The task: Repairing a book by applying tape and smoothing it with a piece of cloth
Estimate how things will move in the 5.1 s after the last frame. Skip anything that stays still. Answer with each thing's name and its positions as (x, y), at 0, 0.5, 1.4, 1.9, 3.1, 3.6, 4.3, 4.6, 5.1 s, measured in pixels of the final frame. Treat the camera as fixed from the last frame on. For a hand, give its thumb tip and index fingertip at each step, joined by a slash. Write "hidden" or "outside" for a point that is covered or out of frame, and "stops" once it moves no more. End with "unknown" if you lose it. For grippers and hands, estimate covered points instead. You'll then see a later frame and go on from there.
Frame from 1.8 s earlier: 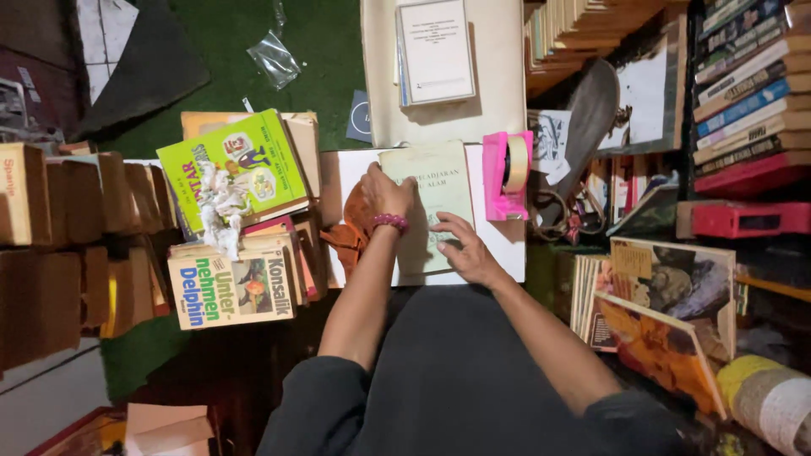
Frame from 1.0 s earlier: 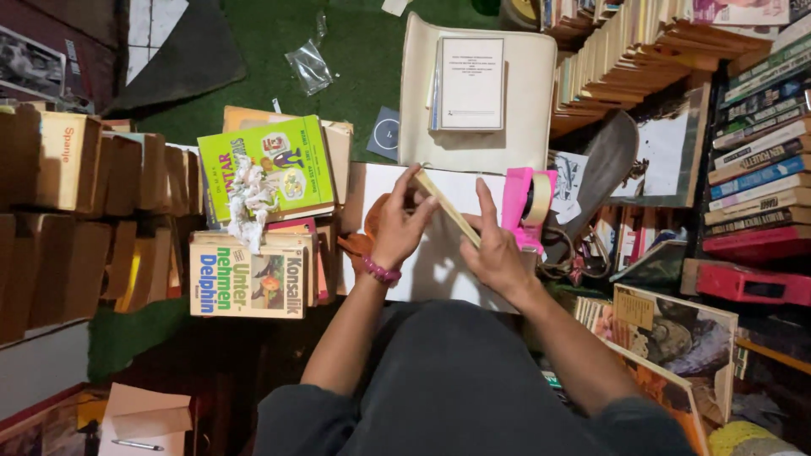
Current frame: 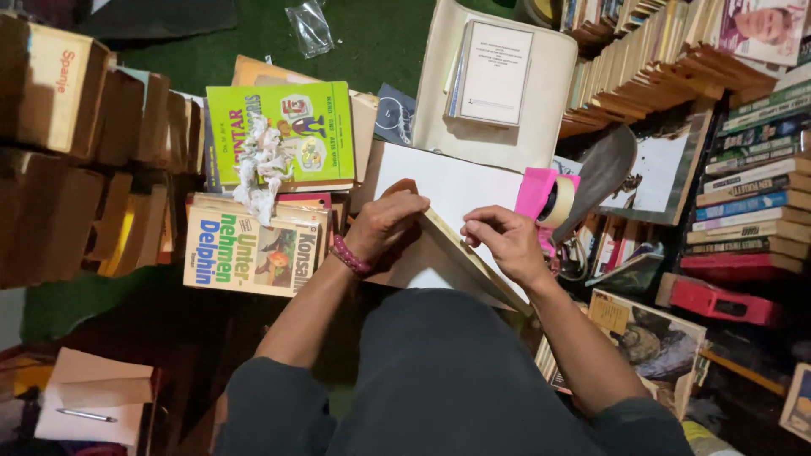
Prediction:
pale green book 'Buku Peladjaran Ilmu Alam': (466, 253) (463, 255) (454, 248) (454, 247) (461, 250) (441, 230) (443, 233) (437, 230) (440, 226)
left hand: (422, 215)/(430, 204) (416, 210)/(425, 203) (415, 205)/(424, 198) (417, 205)/(425, 195) (416, 208)/(423, 199) (415, 206)/(426, 187) (414, 209)/(423, 184) stops
right hand: (469, 226)/(465, 218) (435, 212)/(449, 193) (430, 206)/(446, 199) (431, 204)/(447, 199) (432, 217)/(458, 220) (442, 242)/(435, 209) (440, 244)/(433, 210) (441, 240)/(420, 204) (435, 236)/(426, 203)

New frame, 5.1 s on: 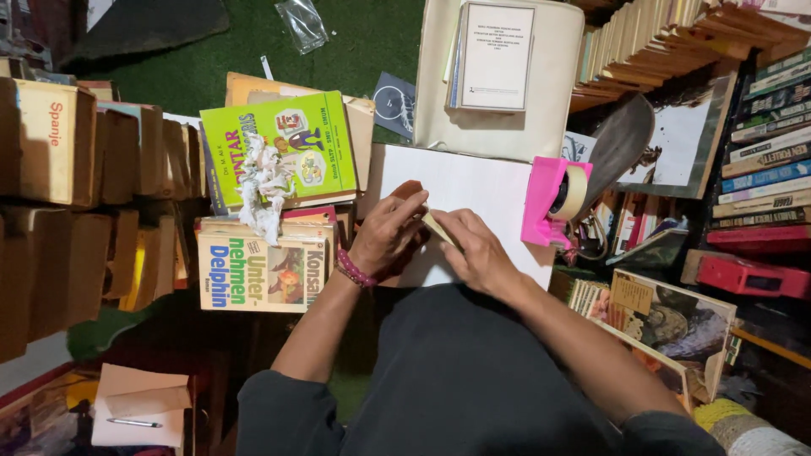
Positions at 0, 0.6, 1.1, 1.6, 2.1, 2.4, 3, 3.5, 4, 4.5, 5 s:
pale green book 'Buku Peladjaran Ilmu Alam': (446, 237) (439, 226) (437, 232) (447, 227) (441, 228) (444, 230) (450, 237) (455, 238) (453, 239) (455, 230) (482, 216)
left hand: (420, 219)/(425, 192) (430, 215)/(431, 183) (431, 217)/(432, 185) (431, 220)/(431, 187) (429, 219)/(439, 209) (433, 218)/(437, 208) (432, 224)/(437, 208) (439, 215)/(447, 210) (424, 191)/(441, 216) (357, 155)/(388, 177) (481, 230)/(474, 210)
right hand: (442, 246)/(430, 214) (451, 243)/(443, 202) (436, 215)/(453, 220) (442, 232)/(444, 215) (440, 226)/(446, 223) (452, 239)/(442, 227) (453, 248)/(457, 233) (453, 246)/(456, 229) (463, 258)/(461, 244) (511, 272)/(511, 256) (495, 283)/(495, 267)

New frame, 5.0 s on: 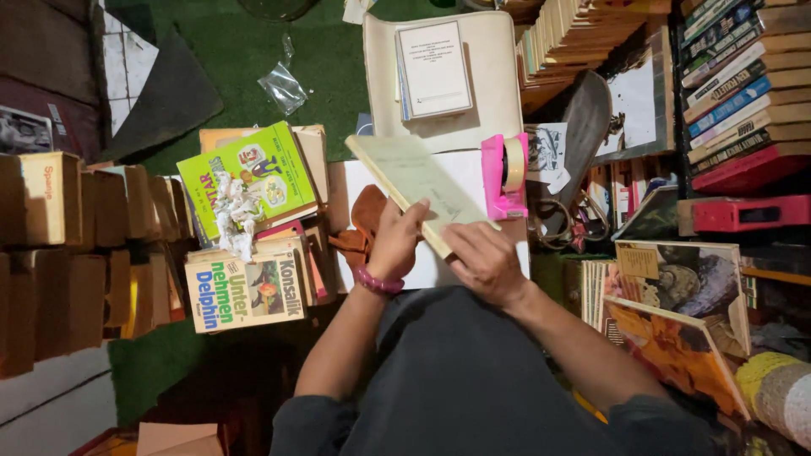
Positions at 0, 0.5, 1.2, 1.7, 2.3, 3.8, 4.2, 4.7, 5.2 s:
pale green book 'Buku Peladjaran Ilmu Alam': (421, 190) (438, 179) (438, 203) (438, 205) (432, 203) (438, 200) (440, 199) (448, 197) (444, 205)
left hand: (423, 203)/(417, 189) (425, 228)/(416, 200) (439, 273)/(425, 241) (441, 273)/(425, 246) (434, 271)/(419, 244) (430, 275)/(418, 251) (429, 273)/(418, 249) stops
right hand: (446, 249)/(442, 234) (442, 220)/(454, 197) (439, 212)/(447, 207) (515, 209)/(518, 200) (514, 227)/(513, 228) (428, 271)/(427, 260) (430, 271)/(431, 260) (430, 272)/(437, 253) (440, 222)/(439, 217)

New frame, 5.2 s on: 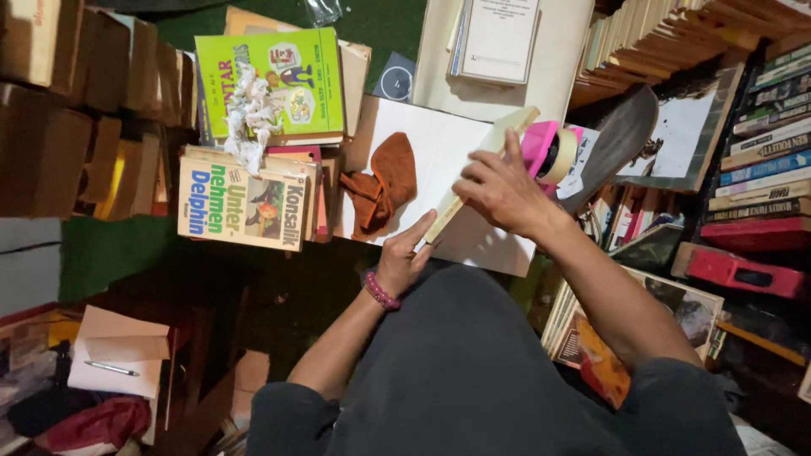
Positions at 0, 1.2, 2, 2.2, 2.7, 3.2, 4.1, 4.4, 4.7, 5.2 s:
pale green book 'Buku Peladjaran Ilmu Alam': (475, 177) (488, 161) (501, 162) (465, 174) (502, 132) (497, 166) (502, 138) (626, 130) outside outside
left hand: (433, 239)/(434, 211) (422, 232)/(416, 185) (423, 203)/(421, 184) (400, 184)/(404, 173) (396, 182)/(403, 172) (434, 151)/(463, 143) (447, 140)/(441, 116) (534, 106)/(543, 79) (773, 115)/(808, 86) outside
right hand: (464, 195)/(465, 188) (459, 170)/(456, 161) (463, 173)/(470, 163) (465, 138)/(486, 101) (538, 142)/(548, 122) (528, 164)/(520, 150) (523, 172)/(525, 163) (607, 182)/(606, 213) outside/(796, 280) outside

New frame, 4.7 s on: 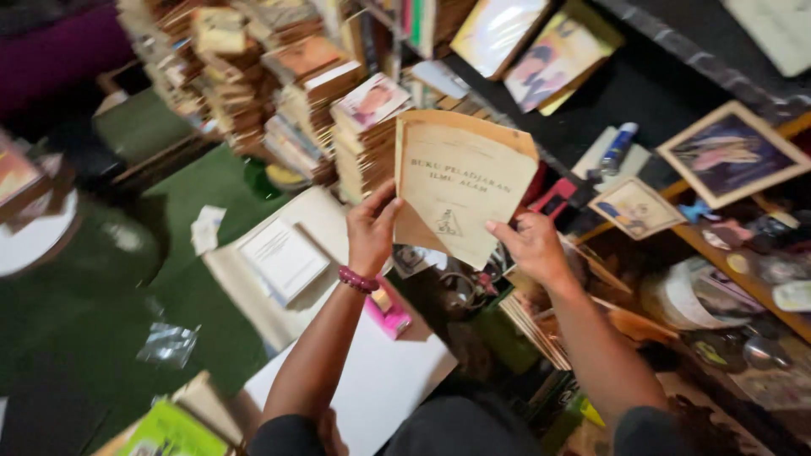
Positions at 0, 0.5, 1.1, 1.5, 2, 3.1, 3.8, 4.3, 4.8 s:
pale green book 'Buku Peladjaran Ilmu Alam': (461, 186) (657, 28) outside outside outside outside outside outside outside
left hand: (401, 202)/(396, 183) (547, 61)/(546, 37) outside outside outside outside outside outside outside
right hand: (486, 224)/(501, 243) (642, 112)/(648, 111) outside outside outside outside outside (790, 3)/outside (759, 12)/outside

